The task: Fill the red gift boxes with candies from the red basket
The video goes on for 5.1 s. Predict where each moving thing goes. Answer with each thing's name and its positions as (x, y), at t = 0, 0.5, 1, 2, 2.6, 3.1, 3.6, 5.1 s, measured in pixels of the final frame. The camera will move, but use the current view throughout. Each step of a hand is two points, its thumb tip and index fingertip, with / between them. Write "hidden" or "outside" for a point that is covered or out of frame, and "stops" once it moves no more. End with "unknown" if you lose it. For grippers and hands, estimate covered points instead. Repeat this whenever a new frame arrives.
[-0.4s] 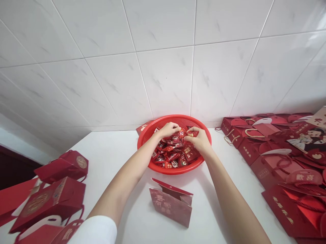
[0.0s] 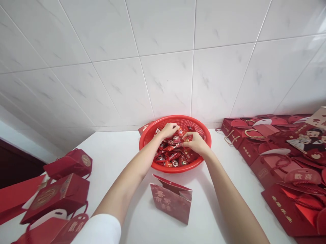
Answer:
small red wrapped candy: (180, 131) (179, 130) (182, 132) (170, 126) (180, 125) (179, 133) (176, 134) (180, 135)
left hand: (179, 127)/(176, 131) (178, 125)/(177, 130) (180, 126)/(179, 132) (166, 121)/(167, 127) (178, 119)/(176, 125) (182, 126)/(180, 130) (181, 122)/(177, 132) (179, 140)/(172, 138)
right hand: (182, 145)/(183, 141) (182, 146)/(183, 142) (183, 147)/(182, 143) (180, 153)/(178, 150) (180, 132)/(184, 133) (179, 138)/(182, 140) (177, 140)/(180, 142) (182, 130)/(185, 130)

